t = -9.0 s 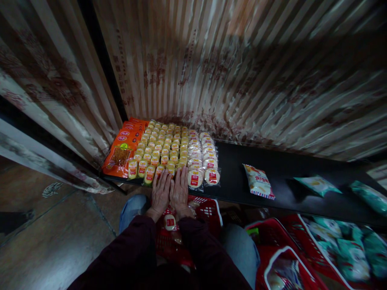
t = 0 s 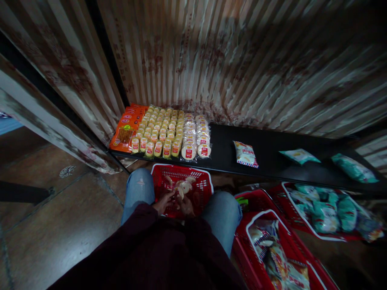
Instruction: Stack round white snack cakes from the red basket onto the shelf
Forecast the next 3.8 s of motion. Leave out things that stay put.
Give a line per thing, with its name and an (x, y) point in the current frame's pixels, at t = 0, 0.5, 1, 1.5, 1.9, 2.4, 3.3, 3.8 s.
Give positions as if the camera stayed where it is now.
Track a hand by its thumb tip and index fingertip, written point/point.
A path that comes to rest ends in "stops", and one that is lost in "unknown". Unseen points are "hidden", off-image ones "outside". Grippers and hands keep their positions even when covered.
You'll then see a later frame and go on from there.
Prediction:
round white wrapped snack cake: (180, 192) (182, 189) (186, 189) (195, 184) (204, 174) (209, 159) (207, 155) (207, 153)
left hand: (176, 191)/(175, 192) (178, 193)/(174, 192) (182, 191)/(179, 187) (188, 185)/(189, 181) (195, 176)/(197, 171) (202, 166)/(205, 154) (200, 172)/(207, 161) (199, 170)/(206, 159)

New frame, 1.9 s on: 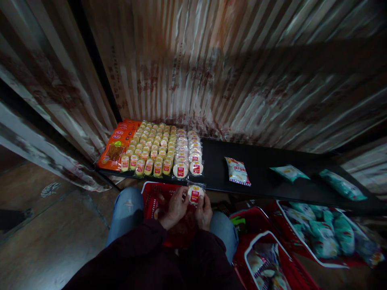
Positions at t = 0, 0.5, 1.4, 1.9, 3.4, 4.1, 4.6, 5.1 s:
round white wrapped snack cake: (195, 194) (201, 178) (199, 172) (199, 171) (197, 171) stops
left hand: (186, 197)/(188, 191) (193, 186)/(196, 173) (191, 192)/(198, 179) (191, 189)/(198, 177) (187, 186)/(192, 173) (189, 181)/(192, 169) (188, 181)/(192, 169) (182, 206)/(190, 198)
right hand: (202, 196)/(200, 193) (207, 179)/(205, 177) (205, 173)/(203, 172) (205, 171)/(204, 171) (203, 166)/(204, 163) (201, 165)/(203, 163) (204, 167)/(207, 165) (205, 184)/(206, 178)

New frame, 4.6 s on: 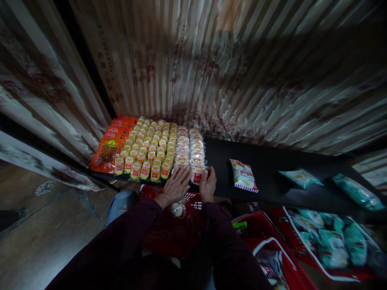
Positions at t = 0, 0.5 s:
left hand: (189, 187)/(193, 173) (181, 213)/(190, 204)
right hand: (207, 171)/(210, 167) (207, 191)/(209, 183)

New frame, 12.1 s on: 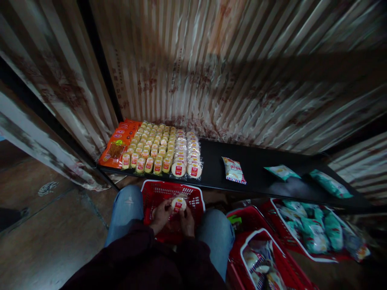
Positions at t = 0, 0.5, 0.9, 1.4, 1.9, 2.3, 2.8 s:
round white wrapped snack cake: (179, 205) (189, 197) (190, 196) (194, 191) (209, 179) (216, 170) (217, 159)
left hand: (171, 209)/(173, 204) (180, 200)/(182, 195) (181, 199)/(184, 194) (186, 192)/(187, 188) (199, 184)/(202, 176) (208, 178)/(209, 168) (215, 166)/(214, 159)
right hand: (182, 208)/(181, 205) (193, 200)/(192, 196) (195, 197)/(194, 193) (199, 193)/(198, 190) (214, 182)/(212, 180) (222, 171)/(219, 170) (222, 161)/(221, 160)

